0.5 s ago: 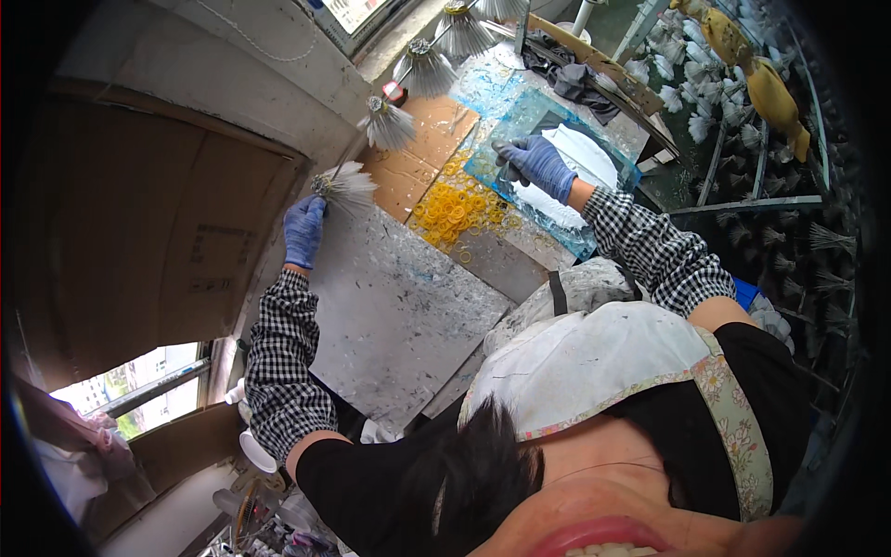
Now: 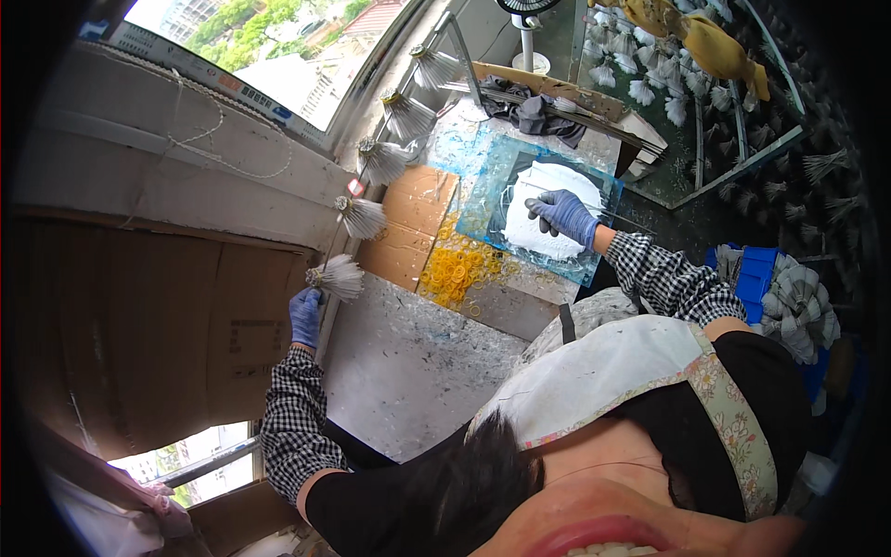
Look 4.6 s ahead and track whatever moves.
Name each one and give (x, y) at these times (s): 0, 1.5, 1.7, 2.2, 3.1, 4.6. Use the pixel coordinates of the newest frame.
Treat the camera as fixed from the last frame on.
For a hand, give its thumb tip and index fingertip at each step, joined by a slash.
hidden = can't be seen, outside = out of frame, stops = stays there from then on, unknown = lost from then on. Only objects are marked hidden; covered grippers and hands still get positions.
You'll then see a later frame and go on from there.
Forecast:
metal rod strung with bundles of white-gray stems: (376, 157) (692, 161) (742, 146) (803, 98) hidden (809, 111)
left hand: (317, 293)/(322, 304) (579, 179)/(566, 196) (643, 148)/(629, 162) (716, 69)/(716, 76) (737, 15)/(729, 19) (756, 45)/(748, 46)
right hand: (528, 203)/(533, 221) (709, 310)/(701, 315) (730, 311)/(725, 315) (752, 309)/(746, 311) unknown

